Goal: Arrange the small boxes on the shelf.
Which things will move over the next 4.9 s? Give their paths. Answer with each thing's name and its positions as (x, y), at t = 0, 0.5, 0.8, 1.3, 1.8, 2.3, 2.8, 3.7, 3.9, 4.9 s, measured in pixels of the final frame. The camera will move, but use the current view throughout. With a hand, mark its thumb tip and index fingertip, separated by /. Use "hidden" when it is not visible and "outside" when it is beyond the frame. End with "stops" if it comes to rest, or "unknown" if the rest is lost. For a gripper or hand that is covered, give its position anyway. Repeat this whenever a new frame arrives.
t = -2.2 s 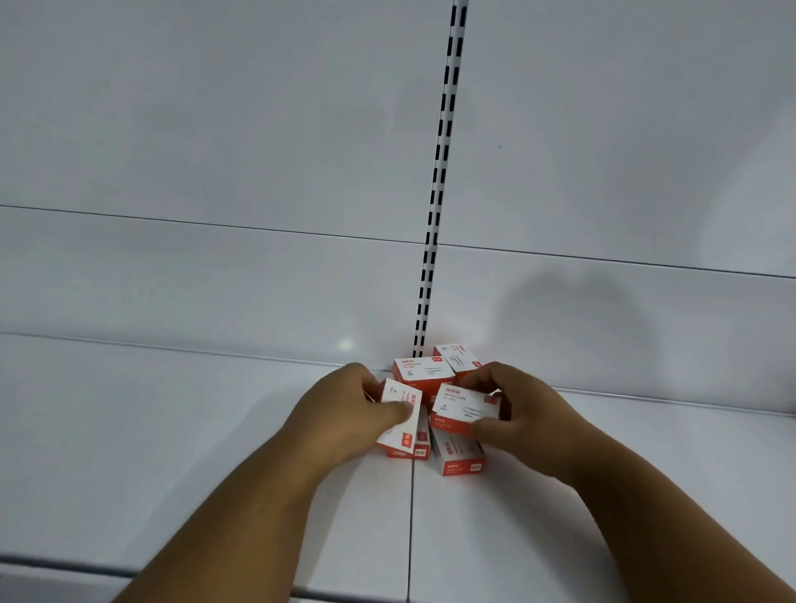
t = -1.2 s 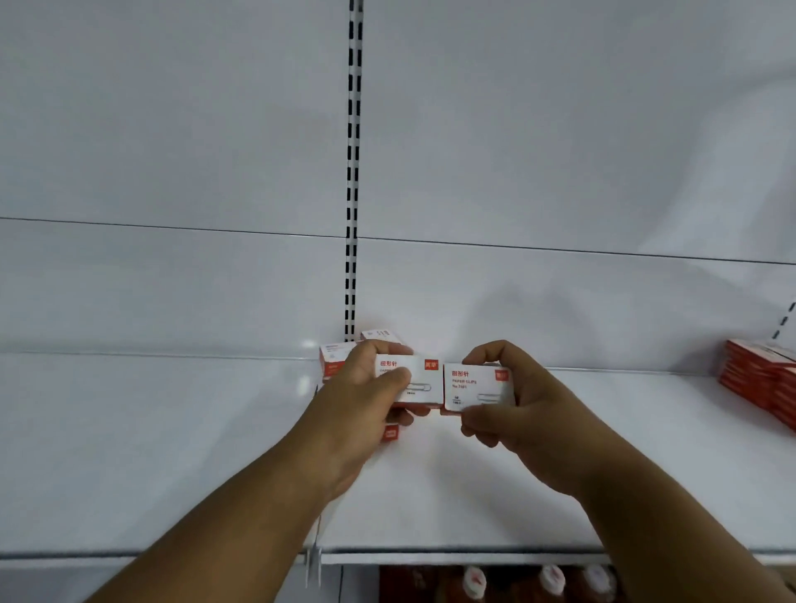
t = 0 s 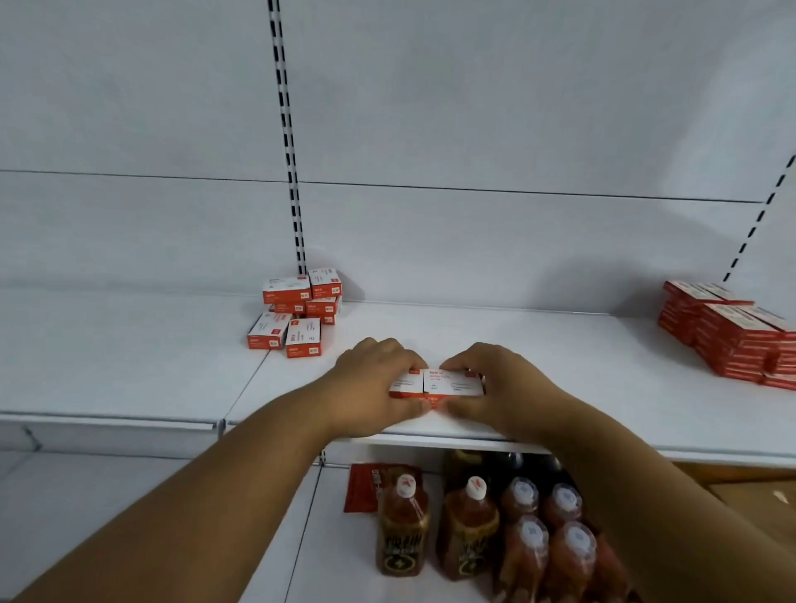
white and red paper clip box: (269, 329) (269, 329) (269, 329) (254, 320) (236, 332) (253, 301) (385, 341) (406, 359) (406, 358) (395, 365)
white and red paper clip box: (303, 336) (303, 336) (303, 336) (302, 337) (303, 322) (361, 300) (454, 346) (451, 359) (452, 358) hidden
left hand: (432, 398)/(430, 363) (423, 386)/(414, 337) (378, 361)/(374, 328) (282, 332)/(266, 306) (274, 353)/(263, 311) (288, 291)/(285, 278) (386, 324)/(372, 317) (418, 373)/(424, 348) (419, 371)/(424, 343) (286, 285)/(279, 268)
right hand: (439, 400)/(436, 363) (433, 374)/(437, 347) (386, 349)/(386, 328) (280, 329)/(304, 323) (279, 334)/(299, 296) (355, 282)/(363, 273) (454, 329)/(457, 327) (438, 382)/(434, 359) (435, 368)/(433, 356) (313, 276)/(337, 286)

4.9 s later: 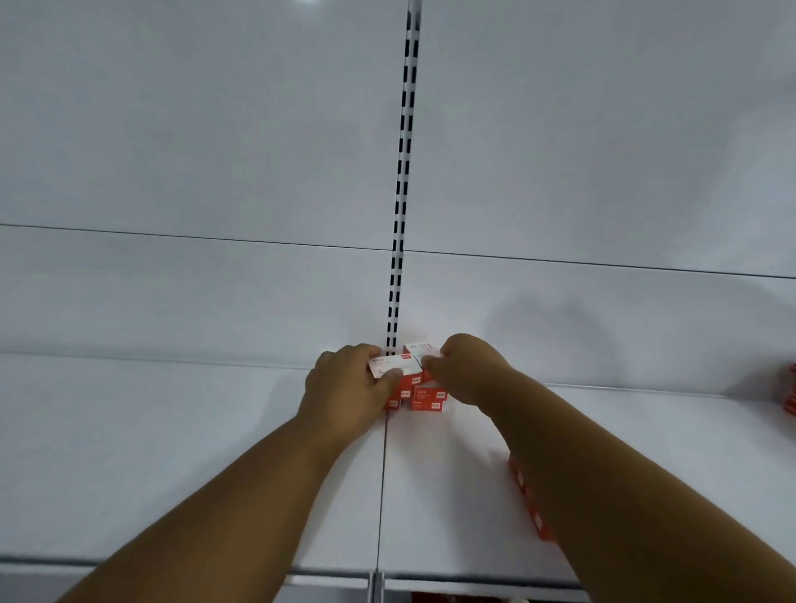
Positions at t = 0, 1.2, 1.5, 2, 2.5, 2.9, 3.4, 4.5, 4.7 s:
white and red paper clip box: (394, 369) (527, 412) (520, 430) (530, 432) (522, 434) stops
white and red paper clip box: (423, 356) (586, 411) (572, 431) (581, 434) hidden hidden hidden (580, 436) (580, 436)
white and red paper clip box: (400, 393) (400, 393) (400, 393) (400, 393) (399, 385) (397, 378) (395, 355) (517, 402) (517, 407)
white and red paper clip box: (429, 393) (429, 393) (429, 393) (429, 393) (427, 384) (426, 377) (468, 354) (552, 410) (551, 408)
left hand: (397, 367)/(380, 345) (537, 424)/(532, 390) (532, 425)/(526, 411) (548, 428)/(548, 421) (451, 377)/(454, 365) (416, 402)/(391, 354) (413, 389)/(390, 335) (514, 394)/(521, 380) (517, 396)/(520, 388)
right hand: (421, 356)/(440, 365) (607, 409)/(593, 399) (595, 423)/(573, 415) (581, 443)/(574, 433) (493, 398)/(488, 388) (424, 376)/(436, 369) (481, 365)/(472, 348) (572, 401)/(562, 400) (573, 402)/(559, 396)

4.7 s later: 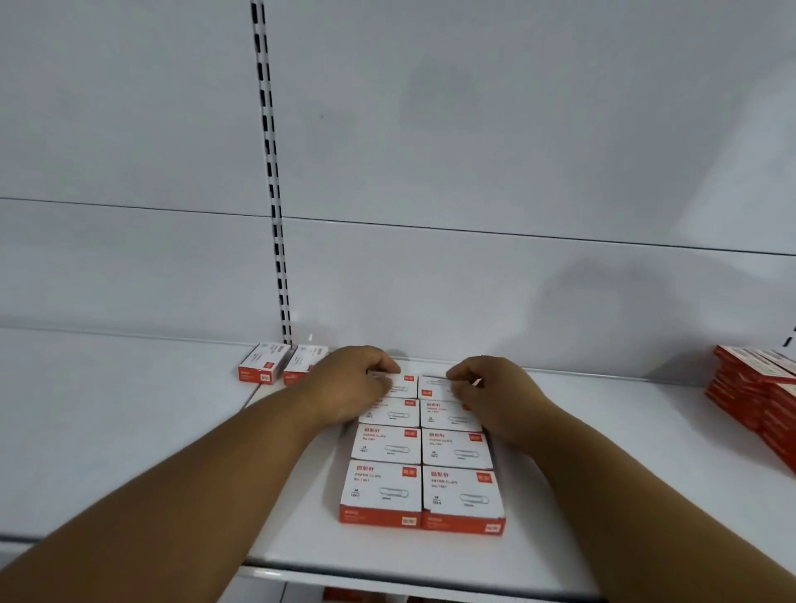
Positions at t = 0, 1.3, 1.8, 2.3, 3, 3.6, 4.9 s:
white and red paper clip box: (264, 362) (281, 323) (318, 333) (383, 335) (396, 361) (400, 365) (393, 365)
white and red paper clip box: (303, 362) (314, 344) (380, 323) (458, 339) (456, 355) (442, 368) (430, 367)
left hand: (392, 374)/(402, 366) (279, 350)/(271, 291) (300, 324)/(314, 319) (373, 321)/(377, 316) (388, 346)/(396, 348) (386, 342)/(397, 337) (394, 338)/(402, 337)
right hand: (455, 381)/(446, 375) (296, 369)/(327, 323) (396, 323)/(387, 312) (465, 337)/(464, 327) (460, 338)/(460, 339) (453, 337)/(442, 345) (455, 325)/(432, 339)

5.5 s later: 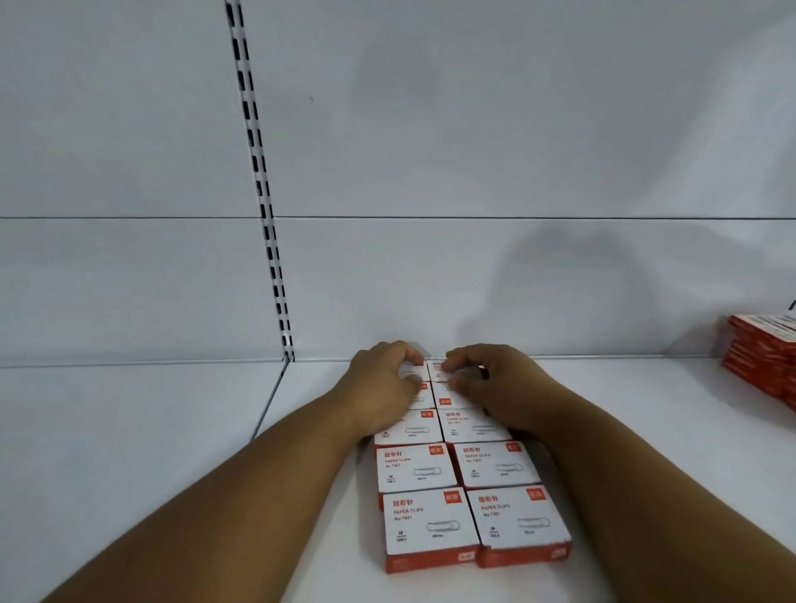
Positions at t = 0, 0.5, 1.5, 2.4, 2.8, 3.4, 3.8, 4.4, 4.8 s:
white and red paper clip box: (429, 528) (429, 528) (429, 528) (429, 528) (429, 528) (429, 528) (418, 521) stops
white and red paper clip box: (519, 523) (519, 523) (519, 523) (519, 523) (519, 523) (519, 523) (497, 513) stops
white and red paper clip box: (495, 464) (495, 464) (495, 464) (483, 459) (483, 466) (481, 482) stops
white and red paper clip box: (420, 395) (418, 395) (404, 396) stops
left hand: (419, 367)/(425, 352) (410, 358)/(421, 349) (389, 392)/(371, 414) (396, 421)/(368, 458) (404, 451)/(360, 504) (442, 530)/(417, 447) (435, 536)/(433, 459) (428, 536)/(395, 448) (433, 538)/(396, 452)
right hand: (449, 374)/(443, 368) (450, 369)/(443, 362) (481, 409)/(500, 413) (480, 421)/(509, 422) (504, 444)/(542, 464) (485, 540)/(484, 487) (484, 548)/(476, 490) (493, 549)/(498, 464) (495, 543)/(503, 459)

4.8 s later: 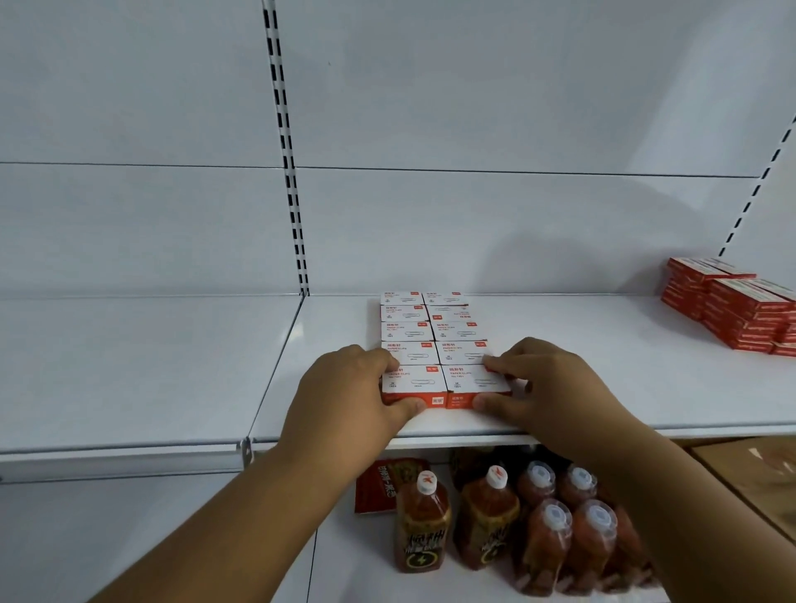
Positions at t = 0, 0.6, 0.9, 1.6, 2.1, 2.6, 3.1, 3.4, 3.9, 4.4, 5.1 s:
left hand: (428, 391)/(401, 342) (439, 390)/(414, 327) (438, 386)/(421, 343) (389, 347)/(375, 378) (389, 340)/(376, 369) (391, 322)/(379, 345) (388, 302)/(372, 328) (385, 307)/(378, 325) (381, 282)/(367, 306) (386, 286)/(374, 302) (412, 294)/(416, 290)
right hand: (472, 396)/(479, 350) (460, 396)/(461, 340) (458, 392)/(456, 355) (480, 347)/(504, 376) (482, 340)/(495, 364) (467, 322)/(488, 346) (463, 300)/(479, 325) (464, 306)/(474, 328) (459, 284)/(476, 305) (451, 288)/(469, 303) (434, 300)/(433, 301)

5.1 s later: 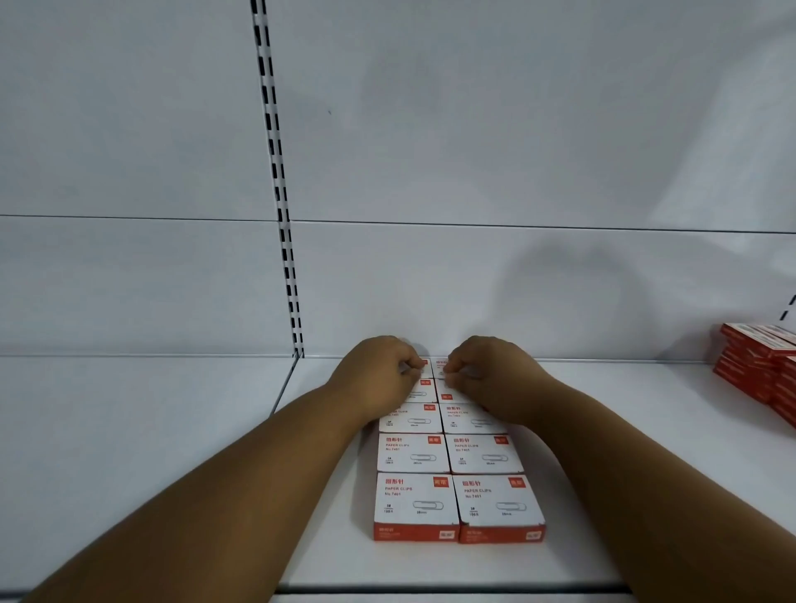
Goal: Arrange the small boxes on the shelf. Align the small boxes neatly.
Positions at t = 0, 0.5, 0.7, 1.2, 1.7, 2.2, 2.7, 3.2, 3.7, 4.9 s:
white and red paper clip box: (415, 506) (415, 506) (433, 506) (437, 504) (422, 506) stops
white and red paper clip box: (442, 367) (457, 369) stops
slim red staple box: outside outside outside outside outside outside outside outside outside (789, 544)
left hand: (419, 363)/(424, 356) (455, 546)/(455, 427) (461, 534)/(459, 425) (474, 522)/(463, 426) (464, 500)/(443, 404) (516, 400)/(526, 361) (778, 403)/(757, 365) outside outside (741, 528)/(718, 484)
right hand: (445, 373)/(444, 371) (488, 520)/(467, 465) (492, 550)/(473, 495) (476, 542)/(469, 489) (496, 476)/(485, 472) (593, 381)/(591, 363) outside outside outside (794, 526)/(758, 480)

